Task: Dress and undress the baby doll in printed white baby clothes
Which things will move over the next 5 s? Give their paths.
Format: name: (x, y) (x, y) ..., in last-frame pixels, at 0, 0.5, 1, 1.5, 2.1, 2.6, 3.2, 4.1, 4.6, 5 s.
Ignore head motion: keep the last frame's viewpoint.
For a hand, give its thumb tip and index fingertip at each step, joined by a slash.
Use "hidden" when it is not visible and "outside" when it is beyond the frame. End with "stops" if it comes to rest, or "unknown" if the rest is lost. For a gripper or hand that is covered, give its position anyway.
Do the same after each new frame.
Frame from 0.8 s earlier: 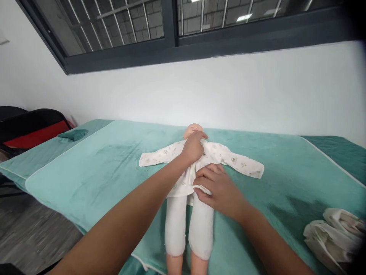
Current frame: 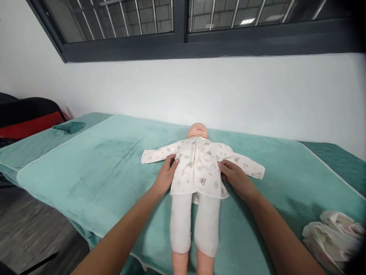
printed white baby shirt: (198, 164) (202, 154) (202, 155) (202, 154) (203, 153) (204, 154) (203, 152) (201, 158) (201, 157) (204, 156)
left hand: (177, 159)/(178, 156) (183, 149)/(183, 143) (155, 153)/(158, 140) (154, 149)/(157, 139) (155, 147)/(155, 139) (151, 146)/(152, 140) (154, 145)/(155, 144) (154, 146)/(156, 144) (153, 146)/(156, 143) (153, 145)/(153, 142)
right hand: (217, 162)/(219, 170) (222, 156)/(221, 156) (256, 160)/(264, 161) (260, 157)/(264, 153) (260, 158)/(267, 149) (258, 157)/(265, 150) (201, 177)/(194, 168) (197, 141)/(192, 138) (193, 144)/(195, 139) (171, 185)/(173, 173)

